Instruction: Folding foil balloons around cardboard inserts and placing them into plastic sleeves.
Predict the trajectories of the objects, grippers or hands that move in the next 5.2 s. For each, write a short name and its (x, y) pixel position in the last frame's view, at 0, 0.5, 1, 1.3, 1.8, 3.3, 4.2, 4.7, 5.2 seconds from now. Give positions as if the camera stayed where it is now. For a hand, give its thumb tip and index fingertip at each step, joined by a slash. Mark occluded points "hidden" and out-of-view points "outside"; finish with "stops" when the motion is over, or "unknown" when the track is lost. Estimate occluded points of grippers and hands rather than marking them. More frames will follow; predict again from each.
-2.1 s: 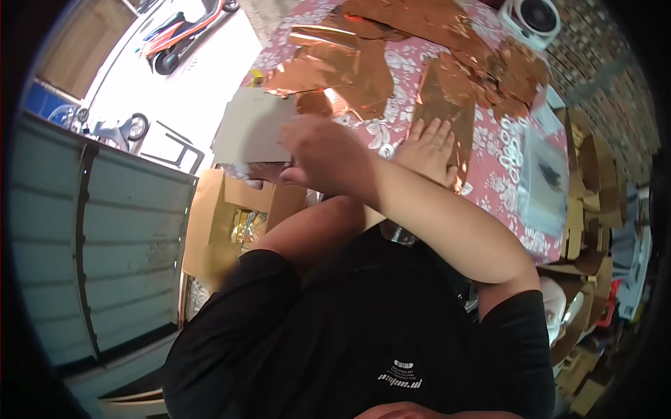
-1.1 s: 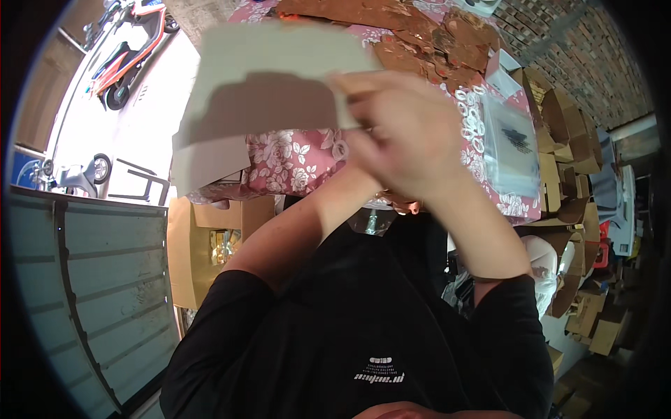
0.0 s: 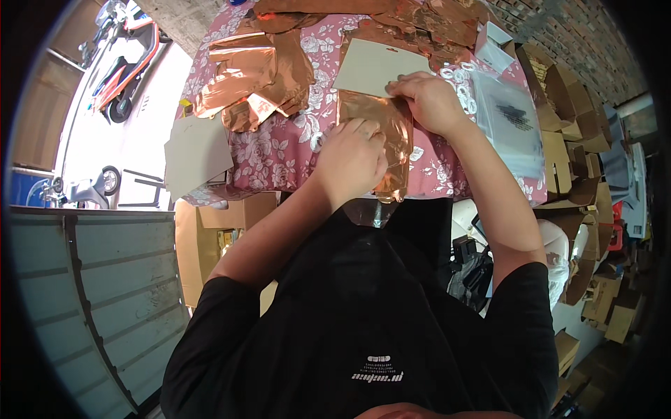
copper foil balloon: (375, 113) (386, 136) (373, 134) (373, 134) (372, 136) (379, 86) (376, 80) stops
cardboard insert printed FALL: (380, 69) (372, 86) (374, 84) (372, 84) (376, 85) (347, 59) (351, 58) (350, 62) (387, 20)
left hand: (381, 154)/(380, 140) (375, 157)/(378, 138) (336, 103)/(347, 87) (350, 97)/(363, 90) (351, 102)/(362, 93) (348, 108)/(336, 94) (387, 147)/(378, 100) stops
right hand: (406, 96)/(394, 89) (409, 112)/(391, 106) (405, 113)/(391, 105) (403, 114)/(390, 106) (399, 211)/(380, 154) (408, 116)/(423, 99) (407, 111)/(420, 106) (416, 75)/(408, 48) (430, 32)/(430, 13)

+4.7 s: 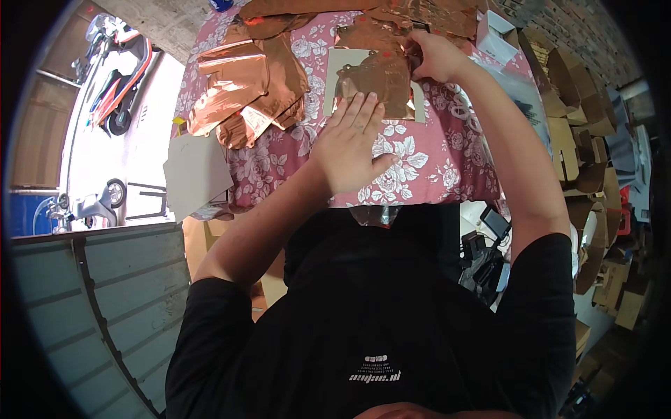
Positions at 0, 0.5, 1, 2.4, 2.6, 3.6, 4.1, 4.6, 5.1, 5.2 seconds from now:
copper foil balloon: (375, 79) (374, 78) (371, 66) (359, 44) (359, 42) (361, 44) (367, 40) (366, 53) (368, 73) (370, 73)
cardboard insert printed FALL: (346, 63) (381, 17) (371, 119) (368, 91) (374, 89) (375, 93) (377, 93) (379, 94) (379, 99) (381, 100)
left hand: (391, 155)/(377, 105) (392, 154)/(378, 103) (392, 159)/(391, 130) (392, 159)/(372, 135) (384, 146)/(375, 112) (381, 108)/(370, 77) unknown
right hand: (416, 72)/(406, 43) (429, 27)/(427, 6) (428, 146)/(407, 121) (390, 104)/(389, 79) (389, 105)/(389, 80) (374, 39)/(390, 36) (381, 35)/(380, 28) (393, 52)/(383, 48) (396, 92)/(386, 84) (393, 92)/(384, 85)

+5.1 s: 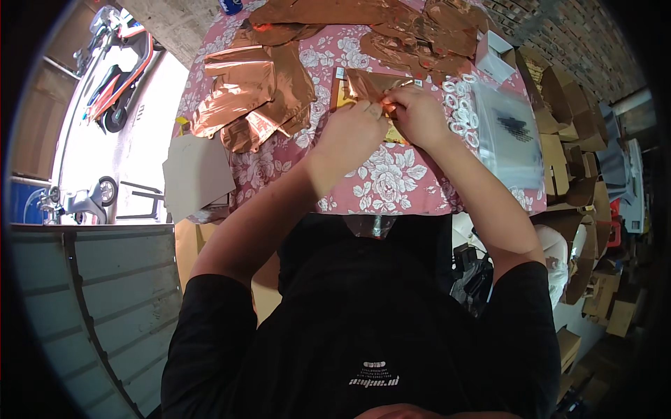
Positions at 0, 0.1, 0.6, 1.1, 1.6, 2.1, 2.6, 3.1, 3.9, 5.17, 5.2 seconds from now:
copper foil balloon: (373, 87) (374, 87) (376, 94) (376, 97) (387, 99) (387, 99) (387, 97) (375, 98) stops
cardboard insert printed FALL: (382, 113) (383, 114) (371, 129) (371, 129) (376, 137) (424, 167) (435, 177) stops
left hand: (382, 131)/(375, 124) (380, 135)/(376, 128) (358, 108)/(357, 83) (358, 98)/(360, 77) (375, 105)/(380, 80) (376, 106)/(381, 79) (374, 105)/(380, 79) (370, 117)/(372, 108) (366, 117)/(365, 110) (364, 129)/(369, 120) (364, 130)/(369, 120)
right hand: (398, 106)/(388, 98) (395, 107)/(387, 99) (396, 108)/(387, 104) (387, 116)/(392, 97) (396, 124)/(402, 92) (437, 166)/(431, 151) (385, 126)/(385, 117) (385, 117)/(387, 109) (381, 124)/(385, 115) (415, 121)/(418, 114) (413, 122)/(417, 115)

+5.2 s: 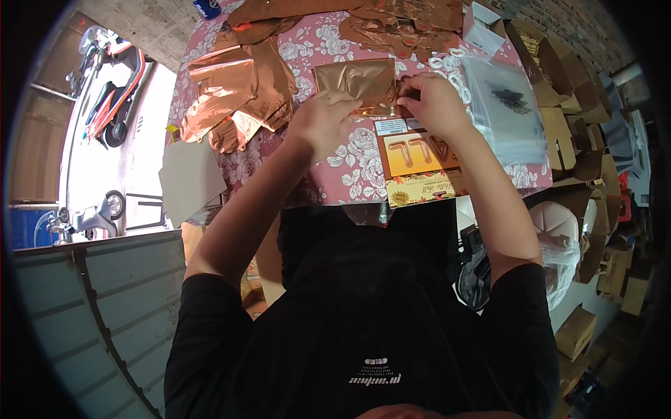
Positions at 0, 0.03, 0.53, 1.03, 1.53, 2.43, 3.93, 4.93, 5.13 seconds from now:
copper foil balloon: (356, 86) (355, 86) (357, 87) (358, 84) (355, 87) (346, 78) (347, 137) stops
left hand: (351, 116)/(355, 106) (350, 117)/(355, 106) (350, 118)/(356, 108) (352, 118)/(354, 106) (350, 114)/(350, 85) (292, 25)/(285, 9) (335, 193)/(337, 160) (329, 198)/(328, 164) (331, 202)/(333, 169)
right hand: (403, 102)/(406, 95) (402, 103)/(405, 96) (429, 103)/(431, 95) (450, 99)/(448, 92) (393, 59)/(387, 50) (384, 66)/(383, 53) (397, 203)/(402, 194) (383, 216)/(374, 202) (382, 218)/(374, 200)

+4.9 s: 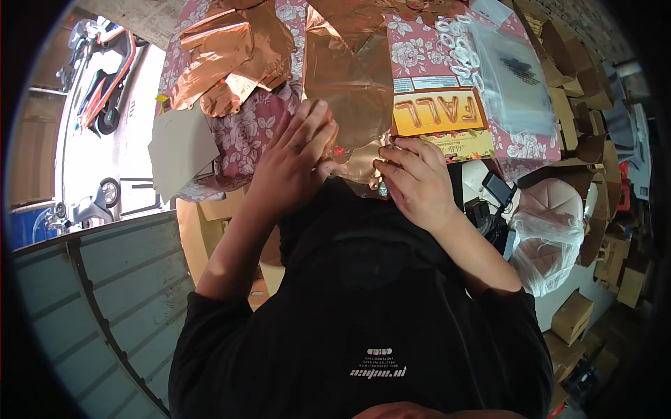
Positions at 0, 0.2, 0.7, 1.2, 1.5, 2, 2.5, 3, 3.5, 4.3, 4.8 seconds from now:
copper foil balloon: (349, 92) (349, 90) (349, 86) (350, 86) (350, 86) (344, 128) (344, 128) (344, 128) (344, 119) (349, 71) (349, 73)
cardboard insert printed FALL: (440, 116) (440, 116) (440, 116) (441, 118) (452, 132) (356, 56) (359, 80) (346, 72) (349, 67) (349, 33) (353, 41)
left hand: (331, 161)/(330, 124) (333, 165)/(336, 129) (330, 145)/(334, 111) (356, 116)/(366, 84) (356, 114)/(366, 80) (293, 128)/(297, 110) (312, 123)/(327, 102) (329, 80)/(342, 65) (332, 78)/(342, 62) (315, 57)/(332, 38) (317, 60)/(337, 51)
right hand: (389, 181)/(381, 164) (388, 182)/(381, 162) (366, 190)/(375, 128) (432, 182)/(426, 127) (485, 158)/(468, 145) (379, 85)/(368, 65) (383, 108)/(379, 88) (370, 92)/(364, 73) (387, 195)/(353, 131) (382, 53)/(374, 52) (393, 60)/(385, 62)

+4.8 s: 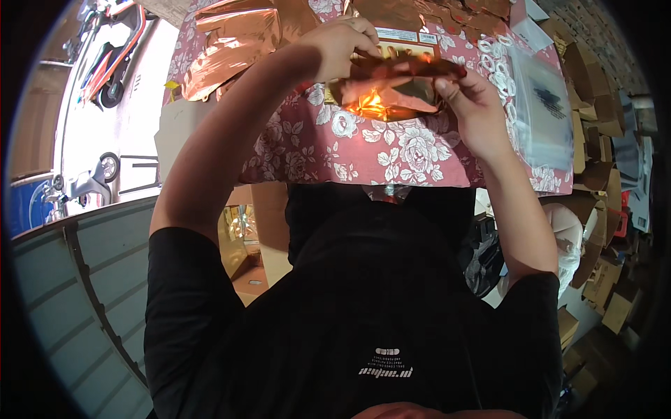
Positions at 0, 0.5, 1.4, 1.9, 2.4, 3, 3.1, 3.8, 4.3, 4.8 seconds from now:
copper foil balloon: (390, 89) (390, 75) (383, 70) (390, 67) (390, 68) (392, 63) (392, 63) (394, 57) (397, 21) (393, 23)
cardboard insert printed FALL: (393, 49) (347, 75) (353, 54) (353, 54) (353, 54) (355, 49) (355, 49) outside (410, 74) (390, 86)
left hand: (347, 61)/(370, 54) (342, 54)/(363, 51) (345, 36)/(366, 17) (387, 147)/(382, 97) (404, 149)/(396, 93) unknown
right hand: (435, 80)/(425, 79) (420, 74)/(416, 59) (423, 100)/(428, 63) (422, 101)/(432, 53) (423, 97)/(434, 48) (427, 51)/(417, 19) (427, 51)/(418, 19) (491, 37)/(465, 3) (447, 110)/(421, 74) (407, 105)/(404, 62)

